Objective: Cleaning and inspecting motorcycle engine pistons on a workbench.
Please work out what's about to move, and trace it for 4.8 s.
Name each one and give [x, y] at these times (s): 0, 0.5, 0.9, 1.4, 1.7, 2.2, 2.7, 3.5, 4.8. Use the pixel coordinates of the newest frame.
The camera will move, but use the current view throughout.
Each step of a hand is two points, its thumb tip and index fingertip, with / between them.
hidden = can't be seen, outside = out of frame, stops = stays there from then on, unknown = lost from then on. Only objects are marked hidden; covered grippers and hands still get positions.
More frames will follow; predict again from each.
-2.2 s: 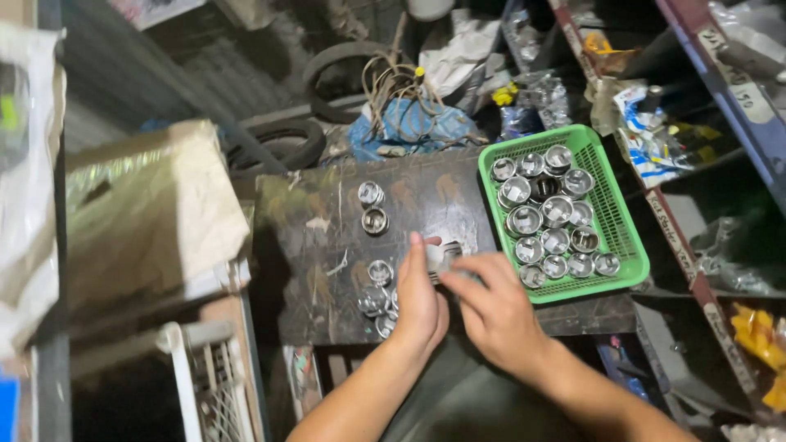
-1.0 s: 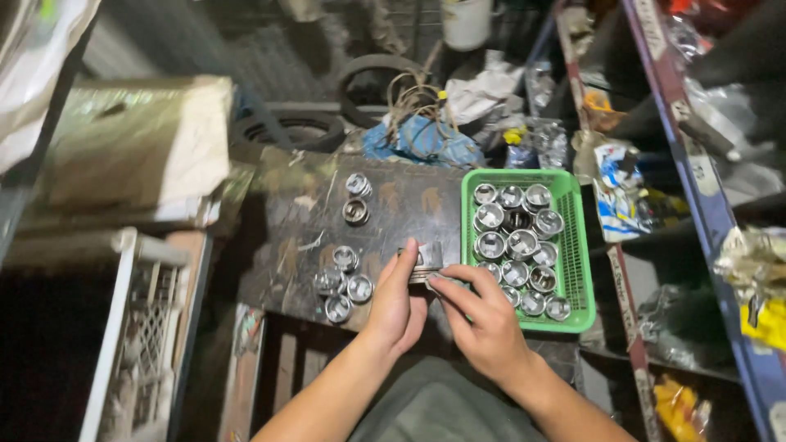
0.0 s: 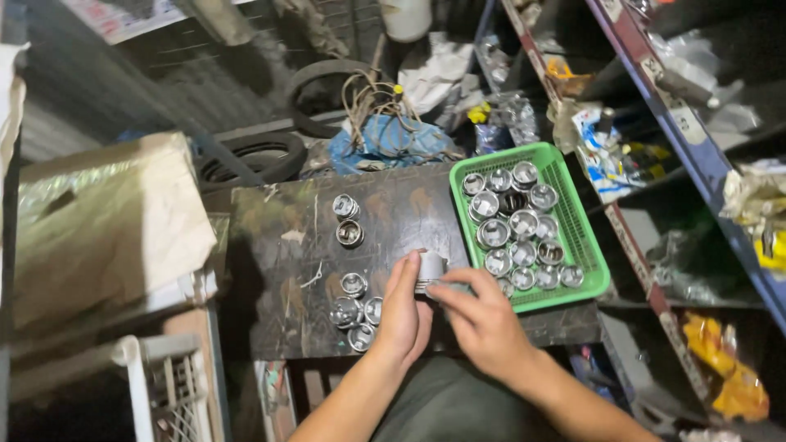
silver piston with black interior: [429, 271] [434, 266] [450, 277] [469, 310] [456, 309] [444, 288] [422, 285] [440, 274] [434, 266]
gray-green piece of sandpaper: [445, 287] [447, 277] [466, 280] [488, 308] [481, 335] [463, 315] [442, 284] [450, 294] [440, 278]
left hand: [410, 259]/[430, 252] [419, 250]/[443, 249] [437, 259]/[453, 258] [453, 305]/[451, 292] [437, 306]/[445, 291] [435, 281]/[429, 263] [420, 278]/[419, 268] [428, 261]/[432, 259] [418, 251]/[426, 256]
right hand: [447, 307]/[431, 290] [453, 285]/[440, 265] [470, 292]/[455, 276] [497, 324]/[483, 311] [500, 348]/[483, 336] [474, 313]/[459, 296] [442, 290]/[438, 272] [456, 304]/[443, 287] [451, 293]/[437, 272]

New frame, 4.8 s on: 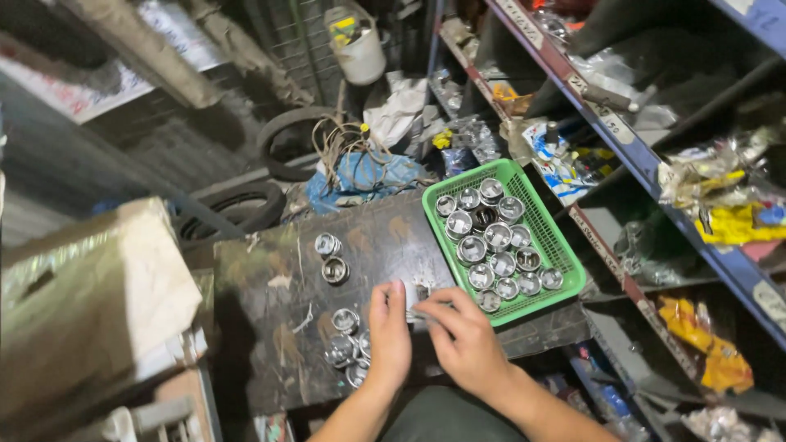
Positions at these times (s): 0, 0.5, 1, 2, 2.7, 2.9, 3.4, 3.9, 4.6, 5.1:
silver piston with black interior: [415, 301] [414, 311] [433, 305] [447, 324] [420, 293] [435, 298] [454, 323] [440, 325] [423, 345] [507, 305]
gray-green piece of sandpaper: [421, 313] [424, 305] [437, 324] [466, 317] [425, 304] [452, 292] [469, 322] [472, 351] [459, 328] [517, 335]
left hand: [397, 290]/[407, 292] [402, 293]/[413, 302] [415, 290]/[426, 295] [426, 317]/[441, 321] [405, 273]/[417, 284] [416, 282]/[427, 281] [435, 301]/[453, 307] [411, 309]/[436, 308] [406, 332]/[426, 320] [503, 291]/[511, 286]
right hand: [433, 326]/[417, 308] [427, 312]/[417, 295] [448, 339]/[429, 319] [479, 328]/[460, 314] [425, 314]/[415, 296] [451, 300]/[443, 280] [477, 323]/[462, 315] [479, 357]/[464, 351] [452, 336]/[449, 319] [514, 313]/[516, 303]

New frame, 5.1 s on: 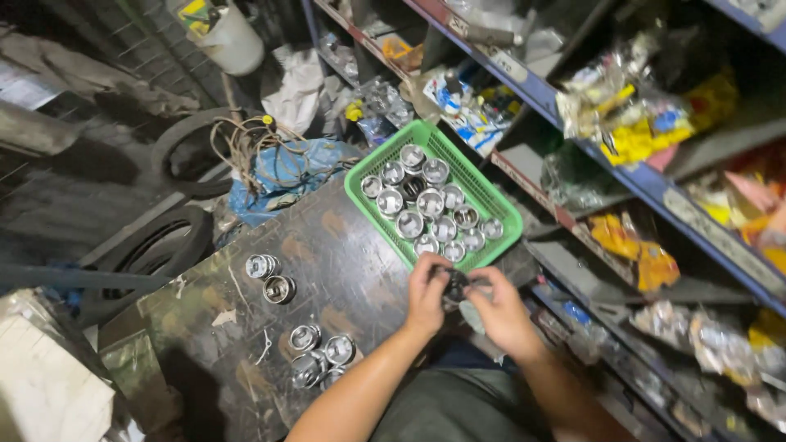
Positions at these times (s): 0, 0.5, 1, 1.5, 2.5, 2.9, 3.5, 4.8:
silver piston with black interior: [454, 286] [452, 192] [454, 191] [447, 203] stops
brown-stained silver piston: [278, 290] [278, 290] [278, 290] [278, 290] [296, 293] [331, 321] [357, 359] [331, 323]
gray-green piece of sandpaper: [472, 313] [415, 310] [369, 307] [332, 304] [347, 278] [333, 331] [367, 366] [353, 328]
left hand: [446, 275]/[452, 267] [447, 196]/[435, 197] [443, 198]/[433, 193] [292, 312]/[281, 307] [320, 303]/[288, 271] [345, 323]/[323, 304] [346, 360]/[337, 345] [298, 311]/[318, 300]
right hand: [463, 293]/[463, 280] [462, 194]/[461, 184] [459, 188]/[461, 179] [323, 297]/[317, 288] [332, 262]/[327, 265] [348, 335]/[323, 324] [383, 368]/[362, 364] [358, 333]/[350, 311]

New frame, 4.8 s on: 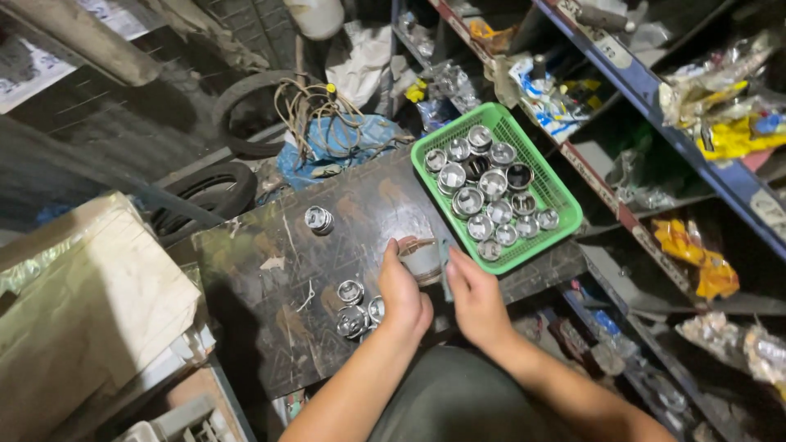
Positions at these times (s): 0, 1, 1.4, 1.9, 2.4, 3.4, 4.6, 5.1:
brown-stained silver piston: [421, 259] [459, 229] [457, 221] [454, 210] [451, 199] [451, 224] [423, 246] [418, 255]
gray-green piece of sandpaper: [446, 266] [494, 246] [508, 212] [496, 221] [484, 231] [484, 253] [444, 250] [430, 247]
left hand: [393, 241]/[412, 236] [447, 214]/[448, 214] [463, 186]/[463, 206] [439, 185]/[450, 204] [445, 193]/[448, 207] [427, 217]/[436, 231] [404, 241]/[416, 235] [406, 236]/[419, 238]
right hand: [451, 270]/[444, 250] [497, 246]/[482, 225] [516, 213]/[505, 188] [501, 227]/[489, 199] [491, 227]/[478, 203] [491, 245]/[477, 223] [453, 245]/[437, 230] [438, 252]/[430, 233]

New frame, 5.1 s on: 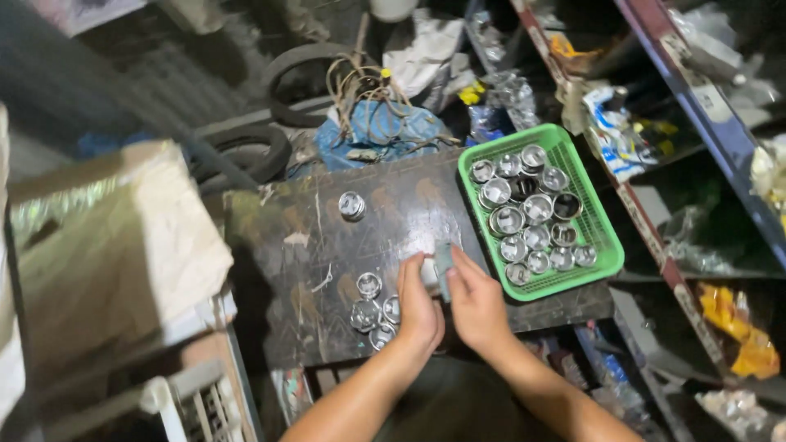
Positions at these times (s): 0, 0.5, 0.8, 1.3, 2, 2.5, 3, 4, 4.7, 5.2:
brown-stained silver piston: [430, 273] [458, 285] [442, 288] [431, 309] [454, 292] [458, 275] [475, 277] [466, 278] hidden hidden
gray-green piece of sandpaper: [443, 266] [470, 267] [462, 295] [450, 309] [470, 287] [485, 268] [507, 298] [472, 278] hidden hidden
left hand: [422, 249]/[434, 255] [437, 264]/[454, 258] [427, 273]/[437, 270] [418, 310]/[422, 296] [439, 283]/[448, 269] [435, 261]/[455, 249] [454, 272]/[463, 253] [468, 278]/[464, 268] [483, 273]/[464, 277] [491, 279]/[474, 280]
right hand: [451, 274]/[447, 252] [479, 275]/[468, 268] [474, 307]/[460, 283] [471, 341]/[450, 311] [480, 284]/[467, 271] [480, 274]/[461, 265] [513, 318]/[500, 278] [470, 318]/[459, 292] [474, 313]/[467, 315] [485, 318]/[480, 316]

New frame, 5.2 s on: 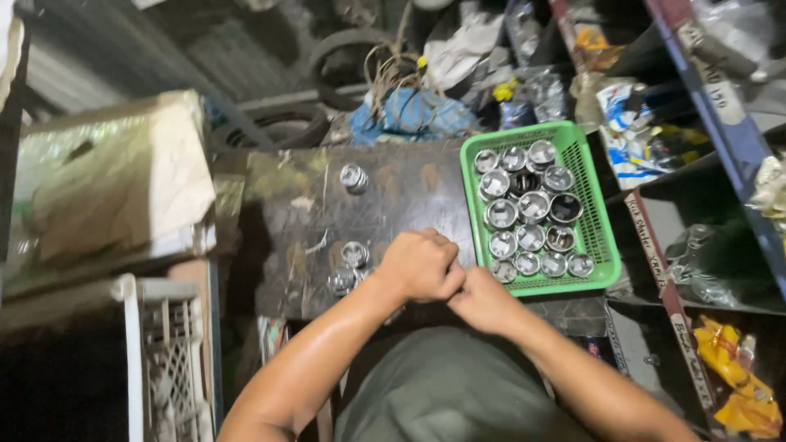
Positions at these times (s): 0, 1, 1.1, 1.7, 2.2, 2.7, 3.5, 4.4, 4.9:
brown-stained silver piston: hidden [407, 250] [408, 244] [393, 229] [409, 232] [408, 260] [400, 261] [415, 232] [430, 243]
gray-green piece of sandpaper: hidden [411, 254] [410, 246] [425, 242] [452, 243] [459, 265] [435, 279] [440, 262] [468, 270]
left hand: [456, 264]/[441, 264] [396, 223]/[408, 232] [394, 219]/[414, 226] [375, 203]/[394, 209] [387, 202]/[417, 217] [384, 242]/[417, 226] [383, 239]/[409, 229] [395, 214]/[405, 204] [442, 268]/[430, 216]
right hand: [450, 304]/[448, 303] [414, 278]/[404, 249] [420, 256]/[408, 231] [419, 255]/[414, 243] [455, 260]/[442, 281] [461, 274]/[450, 258] [420, 273]/[428, 255] [391, 262]/[435, 212] [422, 283]/[450, 218]

